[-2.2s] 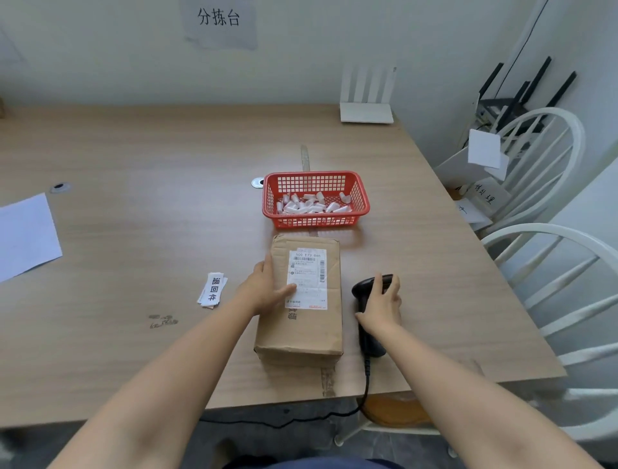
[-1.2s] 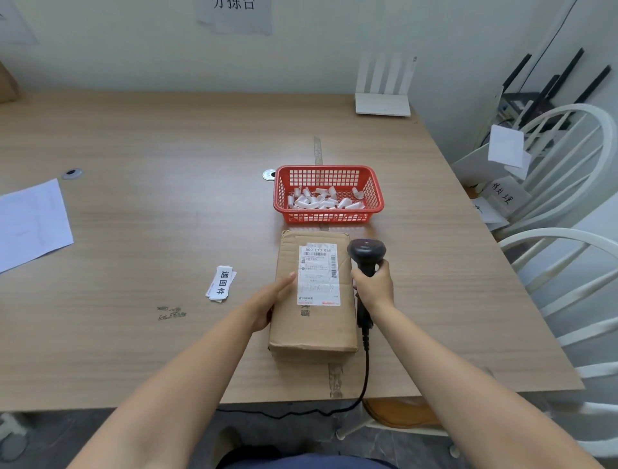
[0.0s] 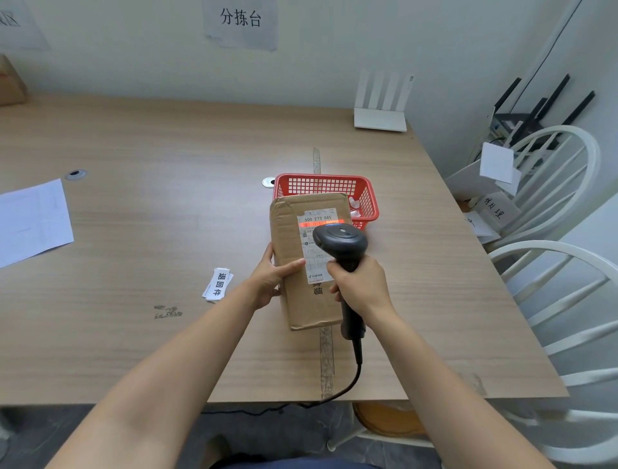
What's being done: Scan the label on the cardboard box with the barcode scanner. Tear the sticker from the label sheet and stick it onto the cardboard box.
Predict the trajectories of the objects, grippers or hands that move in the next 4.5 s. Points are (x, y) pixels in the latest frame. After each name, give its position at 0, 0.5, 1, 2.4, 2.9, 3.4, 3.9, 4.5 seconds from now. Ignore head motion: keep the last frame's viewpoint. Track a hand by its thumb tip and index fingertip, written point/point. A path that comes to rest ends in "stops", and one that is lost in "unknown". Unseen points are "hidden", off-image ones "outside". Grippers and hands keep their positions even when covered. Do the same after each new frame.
brown cardboard box: (311, 261) (311, 261) (316, 289) (304, 285) stops
black barcode scanner: (347, 269) (348, 269) (371, 277) (382, 293) stops
white sticker with black characters: (219, 284) (219, 284) (219, 284) (219, 284) (217, 281) (216, 283) (222, 259) (239, 197)
left hand: (306, 260)/(290, 244) (307, 261)/(289, 244) (303, 276)/(291, 275) (226, 279)/(231, 271) (218, 283)/(226, 270) (215, 272)/(220, 271) (224, 255)/(224, 258) (255, 211)/(256, 208)
right hand: (331, 263)/(334, 268) (333, 265)/(334, 277) (350, 269)/(357, 267) (286, 237)/(283, 237) (226, 287)/(226, 289) (234, 287)/(233, 289) (231, 274)/(233, 271) (257, 210)/(258, 202)

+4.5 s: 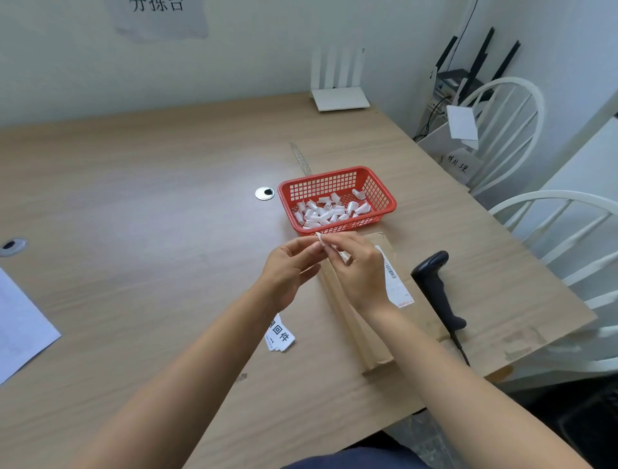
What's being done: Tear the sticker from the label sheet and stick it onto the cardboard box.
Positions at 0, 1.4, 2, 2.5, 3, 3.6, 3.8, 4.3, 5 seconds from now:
white sticker with black characters: (321, 239) (367, 221) (369, 224) (367, 233) (365, 235) (382, 230) (393, 232) (414, 208) (416, 219)
left hand: (321, 244)/(325, 241) (363, 230)/(370, 226) (365, 231)/(371, 234) (363, 233)/(369, 236) (358, 238)/(366, 240) (377, 231)/(377, 230) (387, 226)/(388, 225) (407, 212)/(409, 210) (400, 220)/(408, 217)
right hand: (326, 243)/(322, 234) (366, 228)/(363, 219) (368, 232)/(365, 225) (363, 234)/(360, 229) (358, 245)/(358, 238) (376, 232)/(374, 236) (387, 224)/(385, 228) (404, 217)/(397, 211) (401, 221)/(398, 221)

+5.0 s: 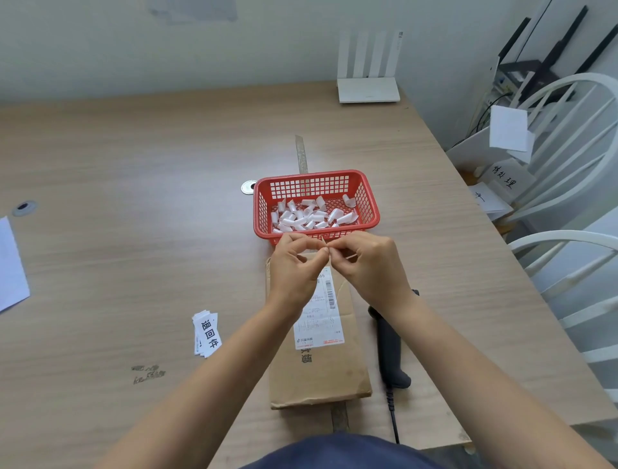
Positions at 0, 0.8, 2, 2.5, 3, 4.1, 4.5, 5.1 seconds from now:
white sticker with black characters: (326, 251) (323, 267) (330, 236) (343, 242) (347, 209) (360, 210) (332, 214) (321, 242)
white sticker backing paper: hidden hidden hidden (330, 233) (316, 213) (295, 210) hidden hidden
left hand: (331, 246)/(333, 245) (328, 247)/(330, 248) (325, 234)/(329, 235) (324, 229)/(328, 229) (302, 218)/(304, 218) (291, 211)/(288, 205) (338, 225)/(345, 224) (311, 250)/(314, 251)
right hand: (329, 248)/(328, 247) (326, 246)/(326, 249) (329, 226)/(329, 231) (339, 222)/(340, 226) (363, 200)/(362, 205) (375, 204)/(372, 207) (338, 226)/(334, 225) (332, 232)/(332, 230)

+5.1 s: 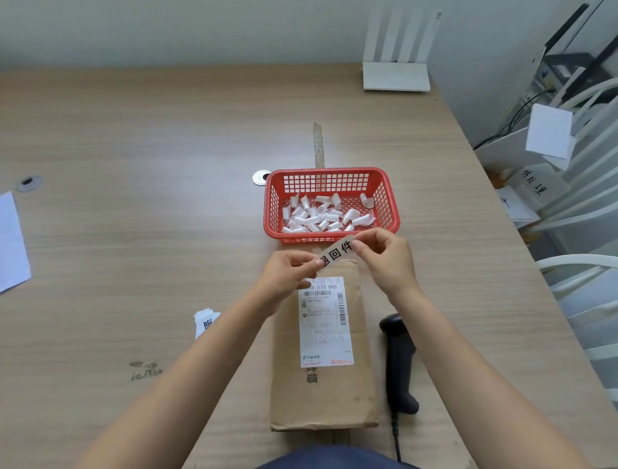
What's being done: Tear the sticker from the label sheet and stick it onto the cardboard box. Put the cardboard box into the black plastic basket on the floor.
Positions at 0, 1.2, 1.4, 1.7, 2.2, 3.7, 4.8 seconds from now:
brown cardboard box: (322, 346) (322, 346) (322, 346) (324, 345) (305, 345) outside outside
white sticker with black characters: (336, 252) (320, 269) (321, 269) (322, 271) (320, 270) hidden outside
left hand: (325, 261)/(328, 262) (296, 263)/(281, 251) (288, 271)/(276, 262) (296, 301)/(277, 284) (296, 352)/(285, 296) outside outside
right hand: (350, 242)/(350, 241) (340, 266)/(354, 256) (355, 269)/(359, 261) (345, 330)/(358, 299) (322, 347)/(360, 313) unknown

